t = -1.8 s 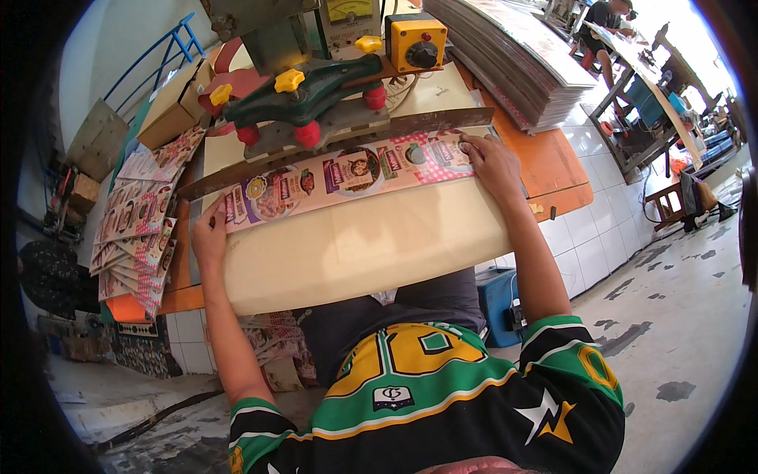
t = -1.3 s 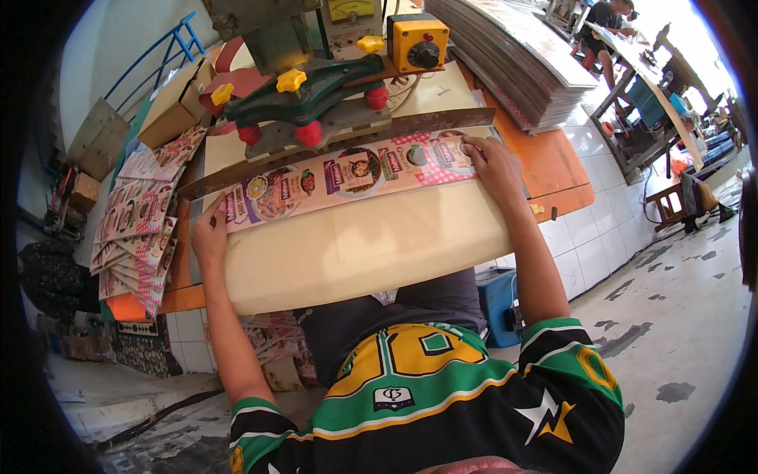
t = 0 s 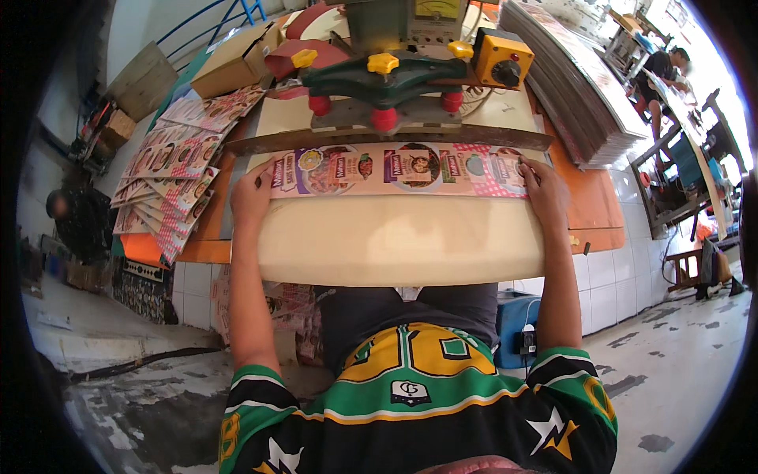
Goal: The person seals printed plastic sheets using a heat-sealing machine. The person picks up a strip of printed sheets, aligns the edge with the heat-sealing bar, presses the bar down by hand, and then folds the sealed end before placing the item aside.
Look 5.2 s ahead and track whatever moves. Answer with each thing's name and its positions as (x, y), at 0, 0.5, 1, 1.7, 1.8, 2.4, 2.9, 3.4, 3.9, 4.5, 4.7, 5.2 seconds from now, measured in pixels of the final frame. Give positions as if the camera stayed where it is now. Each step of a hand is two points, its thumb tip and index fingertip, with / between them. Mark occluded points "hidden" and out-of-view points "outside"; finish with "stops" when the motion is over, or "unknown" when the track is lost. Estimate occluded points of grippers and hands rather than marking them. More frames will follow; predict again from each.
left hand: (267, 171)/(270, 160) (265, 171)/(269, 159) (264, 172)/(267, 160) (266, 170)/(268, 159) (266, 169)/(269, 159) (268, 172)/(267, 165) (272, 204)/(268, 186) stops
right hand: (524, 167)/(524, 160) (523, 167)/(522, 161) (523, 166)/(521, 160) (522, 166)/(522, 159) (523, 166)/(522, 159) (523, 168)/(523, 160) (529, 184)/(528, 173) stops

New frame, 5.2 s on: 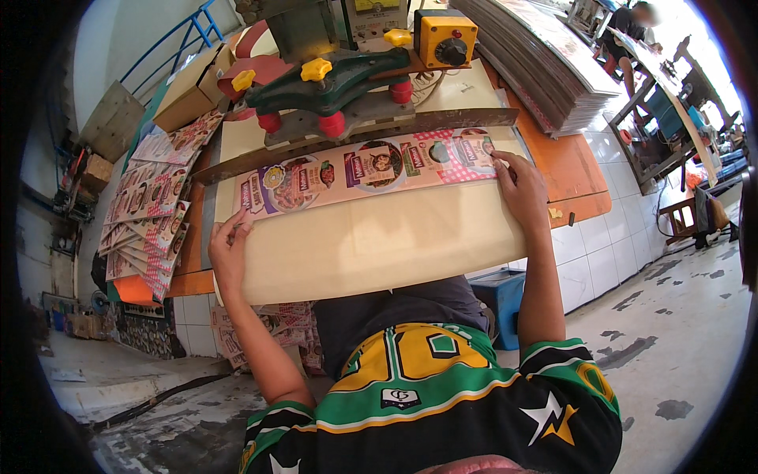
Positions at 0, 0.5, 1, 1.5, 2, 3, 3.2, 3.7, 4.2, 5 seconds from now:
left hand: (247, 225)/(241, 210) (248, 225)/(241, 209) (247, 225)/(241, 210) (247, 225)/(241, 210) (247, 225)/(241, 210) (247, 225)/(241, 209) (247, 225)/(241, 209) (242, 221)/(236, 203) (238, 194)/(239, 181) (238, 194)/(240, 182)
right hand: (498, 164)/(497, 155) (499, 164)/(497, 155) (499, 164)/(497, 155) (499, 164)/(497, 154) (499, 164)/(497, 154) (499, 164)/(497, 154) (499, 164)/(497, 154) (504, 162)/(505, 147) (488, 144)/(487, 136) (489, 144)/(487, 137)

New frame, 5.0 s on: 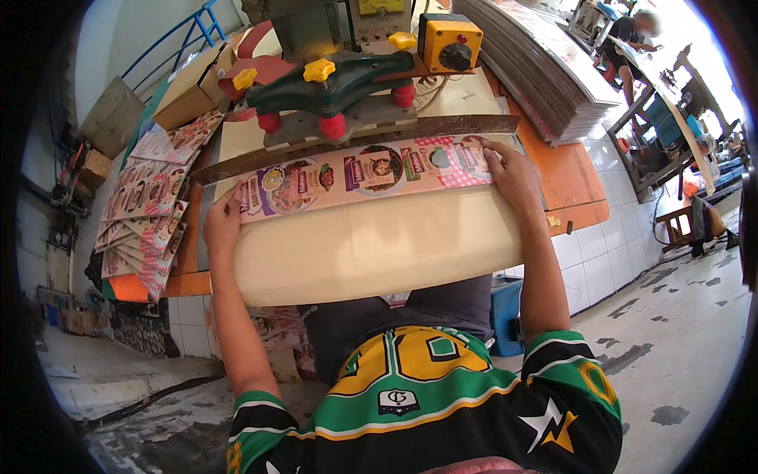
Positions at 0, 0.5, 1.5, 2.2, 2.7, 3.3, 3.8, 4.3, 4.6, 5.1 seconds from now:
pink printed strip in clear plastic sleeve: (367, 171) (366, 172) (367, 172) (367, 173) (370, 176) (371, 180) (368, 175) (367, 176) (365, 178) (371, 190)
left hand: (237, 194)/(239, 183) (237, 193)/(235, 181) (236, 195)/(233, 185) (234, 196)/(233, 190) (235, 197)/(223, 185) (225, 194)/(209, 183) (210, 196)/(214, 199) (206, 197)/(209, 199) (207, 200)/(209, 200) (213, 196)/(212, 198)
right hand: (489, 151)/(488, 144) (490, 153)/(489, 143) (499, 153)/(493, 144) (502, 154)/(495, 145) (511, 152)/(509, 135) (527, 154)/(512, 147) (526, 156)/(511, 148) (522, 157)/(507, 153) (518, 151)/(504, 150) (529, 145)/(515, 145)

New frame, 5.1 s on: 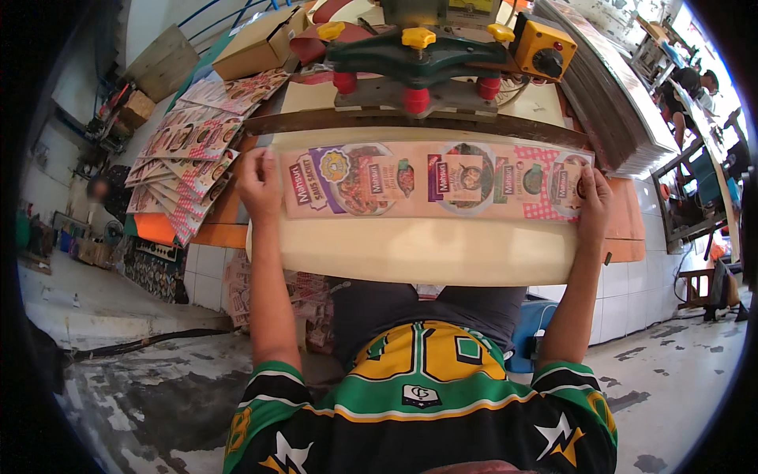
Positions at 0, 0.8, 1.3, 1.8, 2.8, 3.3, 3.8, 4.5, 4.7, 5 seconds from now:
pink printed strip in clear plastic sleeve: (436, 179) (434, 179) (435, 179) (435, 180) (435, 180) (441, 256) (436, 268) (451, 285) (446, 293) (448, 297)
left hand: (269, 151)/(266, 152) (263, 152)/(264, 161) (255, 154)/(262, 164) (253, 154)/(261, 166) (244, 165)/(254, 172) (258, 252)/(263, 264) (430, 228)/(429, 210) (465, 257)/(454, 250) (464, 264)/(451, 255) (464, 270)/(451, 262)
right hand: (588, 170)/(575, 168) (584, 168)/(575, 179) (583, 168)/(574, 179) (582, 167)/(570, 173) (572, 169)/(566, 169) (547, 188)/(547, 197) (480, 246)/(497, 237) (459, 281)/(474, 264) (452, 290)/(463, 271) (455, 294)/(464, 275)

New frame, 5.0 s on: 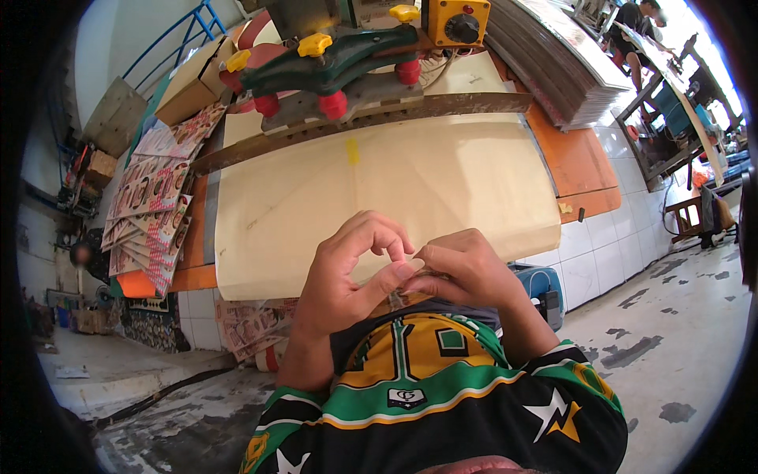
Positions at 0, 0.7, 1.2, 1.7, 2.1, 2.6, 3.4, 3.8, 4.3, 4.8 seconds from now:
pink printed strip in clear plastic sleeve: (403, 296) (402, 315) (402, 317) (401, 318) (401, 321) (401, 323) (398, 329) (391, 308) (416, 287) (483, 260)
thin clear plastic offcut: hidden hidden hidden hidden hidden hidden hidden (369, 311) (326, 297) (121, 325)
left hand: (408, 268)/(393, 262) (413, 294)/(396, 293) (417, 298)/(397, 288) (414, 299)/(394, 289) (413, 304)/(393, 296) (411, 306)/(392, 300) (371, 335)/(373, 328) (296, 309)/(308, 310) (165, 303)/(178, 309) (107, 321)/(114, 326)
right hand: (412, 291)/(418, 270) (409, 317)/(417, 298) (407, 314)/(415, 297) (407, 314)/(414, 298) (404, 318)/(413, 300) (403, 321)/(409, 304) (399, 338)/(408, 320) (422, 316)/(429, 300) (559, 251)/(548, 248) (658, 177)/(646, 167)

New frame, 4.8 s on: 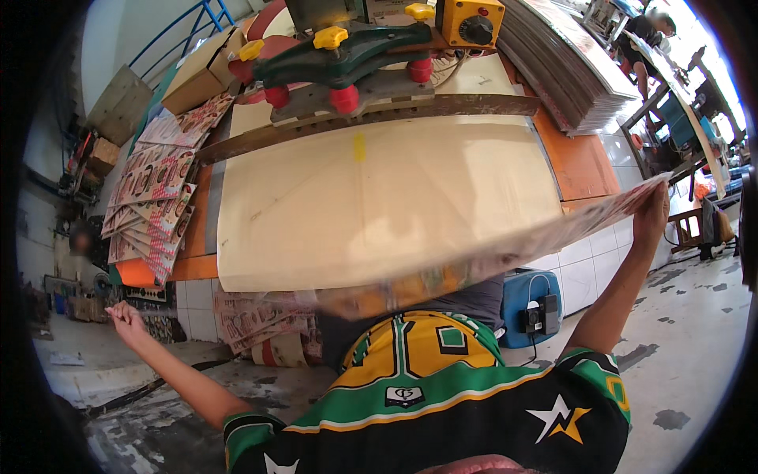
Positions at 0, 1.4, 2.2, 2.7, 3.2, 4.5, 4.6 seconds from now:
pink printed strip in clear plastic sleeve: (486, 261) (464, 172) (445, 182) (445, 183) (447, 182) (359, 203) (336, 200)
thin clear plastic offcut: (121, 310) (294, 197) (230, 197) (178, 271) hidden hidden hidden
left hand: (107, 305)/(114, 311) (303, 158)/(296, 151) (221, 190)/(226, 188) (173, 266)/(185, 263) (301, 312)/(303, 310) (361, 350)/(372, 314) (363, 353)/(376, 309)
right hand: (662, 187)/(651, 177) (617, 164)/(599, 155) (598, 164)/(584, 158) (601, 164)/(588, 158) (600, 163)/(587, 157) (567, 169)/(547, 156) (558, 170)/(537, 157)

